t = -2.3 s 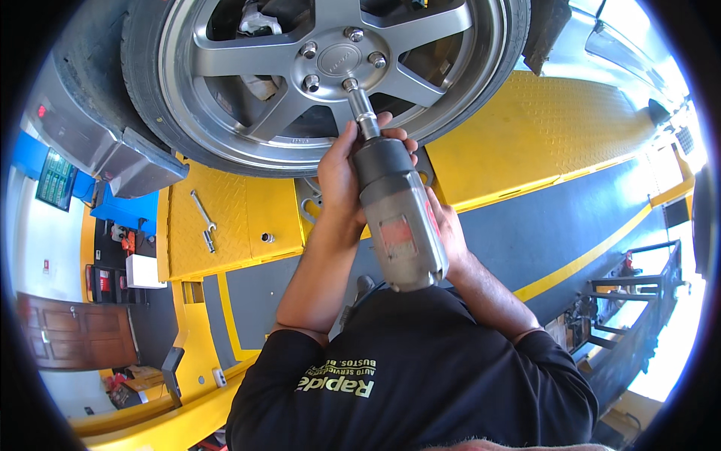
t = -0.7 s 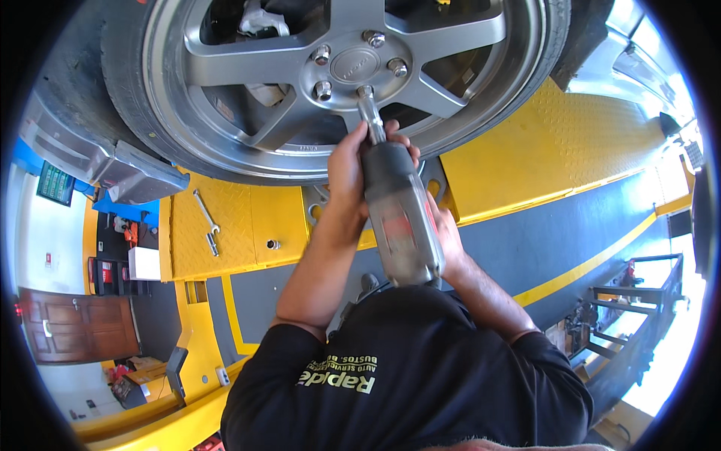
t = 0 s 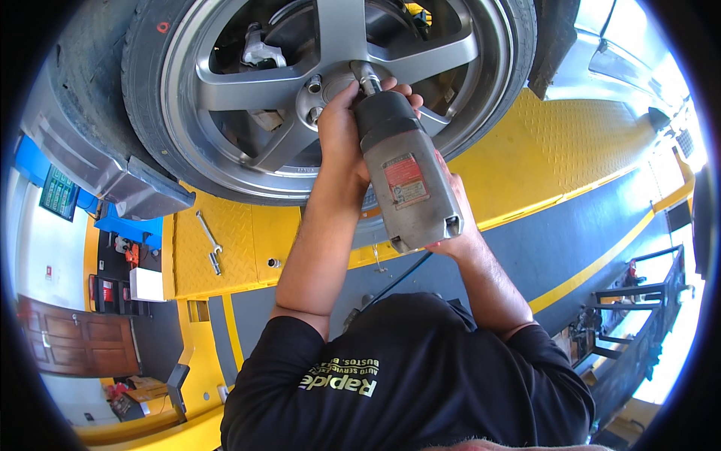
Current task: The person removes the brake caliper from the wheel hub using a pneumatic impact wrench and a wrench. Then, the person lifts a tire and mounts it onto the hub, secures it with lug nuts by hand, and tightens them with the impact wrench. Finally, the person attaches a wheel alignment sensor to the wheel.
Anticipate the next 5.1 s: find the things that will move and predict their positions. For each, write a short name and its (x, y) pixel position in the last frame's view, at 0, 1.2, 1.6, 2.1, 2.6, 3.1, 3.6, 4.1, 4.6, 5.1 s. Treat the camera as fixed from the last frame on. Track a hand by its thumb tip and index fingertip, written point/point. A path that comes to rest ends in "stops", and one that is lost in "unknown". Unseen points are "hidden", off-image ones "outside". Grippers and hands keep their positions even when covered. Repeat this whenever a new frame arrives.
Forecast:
pneumatic impact wrench: (406, 171) (349, 208) (339, 205) (392, 223) (419, 180) (417, 179) (430, 207) (263, 320) (187, 282) (199, 259)
left hand: (354, 81)/(391, 80) (313, 136)/(344, 129) (310, 133)/(341, 128) (357, 132)/(388, 135) (372, 100)/(403, 107) (382, 99)/(407, 107) (387, 111)/(411, 118) (237, 302)/(245, 292) (178, 256)/(182, 261) (194, 233)/(197, 238)
right hand: (387, 231)/(400, 159) (349, 260)/(356, 201) (344, 244)/(357, 205) (377, 261)/(390, 208) (397, 235)/(409, 176) (405, 217)/(404, 190) (435, 227)/(430, 211) (294, 330)/(275, 308) (259, 294)/(254, 282) (252, 262)/(252, 254)

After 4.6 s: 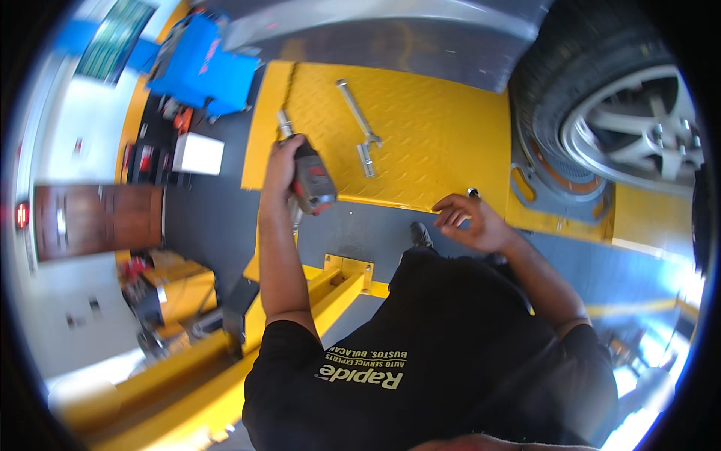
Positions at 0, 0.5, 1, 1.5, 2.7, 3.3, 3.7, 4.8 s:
pneumatic impact wrench: (310, 177) (331, 143) (365, 178) stops
left hand: (300, 136)/(299, 143) (317, 107)/(314, 114) (386, 132)/(374, 125) (569, 284)/(573, 264) outside outside outside (603, 412)/(595, 405)
right hand: (444, 230)/(438, 211) (418, 174)/(418, 164) (481, 216)/(500, 191) (510, 441)/(514, 446) outside outside outside outside

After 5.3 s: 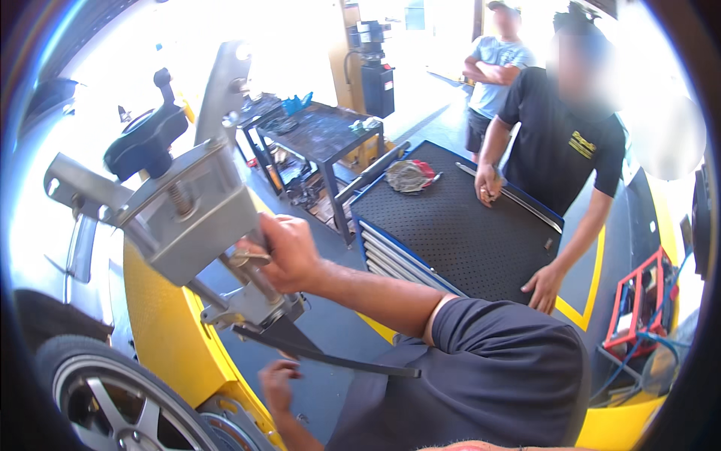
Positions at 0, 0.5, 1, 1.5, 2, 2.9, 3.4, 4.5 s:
wheel alignment clamp with dotted target: (231, 265) (222, 281) (246, 259) (252, 221) (266, 205) (234, 273) (188, 331) (162, 424)
left hand: (287, 368)/(290, 358) (307, 271)/(311, 262) (313, 240)/(296, 234) (306, 241)/(288, 239) (307, 245)/(300, 240) (271, 352)/(280, 352) (246, 442)/(237, 438) (168, 448)/outside
right hand: (235, 246)/(256, 236) (225, 248)/(244, 236) (233, 208)/(235, 201) (250, 189)/(254, 185) (263, 181)/(266, 176) (222, 248)/(224, 244) (198, 308)/(205, 299) (127, 393)/(133, 385)

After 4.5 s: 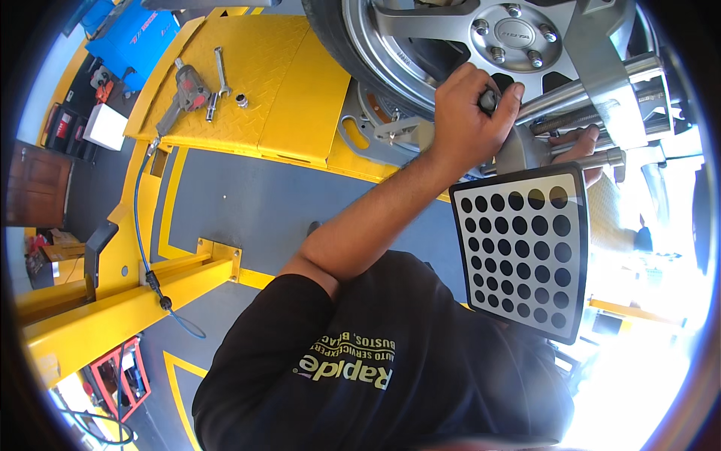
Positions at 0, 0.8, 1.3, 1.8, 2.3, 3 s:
wheel alignment clamp with dotted target: (552, 147) (565, 135) (521, 89) (525, 93) (520, 93) (583, 100)
left hand: (516, 95)/(491, 100) (516, 73)/(499, 82) (461, 54)/(455, 62) (500, 88)/(489, 65) (464, 58)/(464, 78) (487, 71)/(478, 84)
right hand: (586, 124)/(579, 133) (599, 108)/(590, 116) (578, 114)/(573, 114) (588, 109)/(560, 90) (667, 153)/(672, 130) unknown

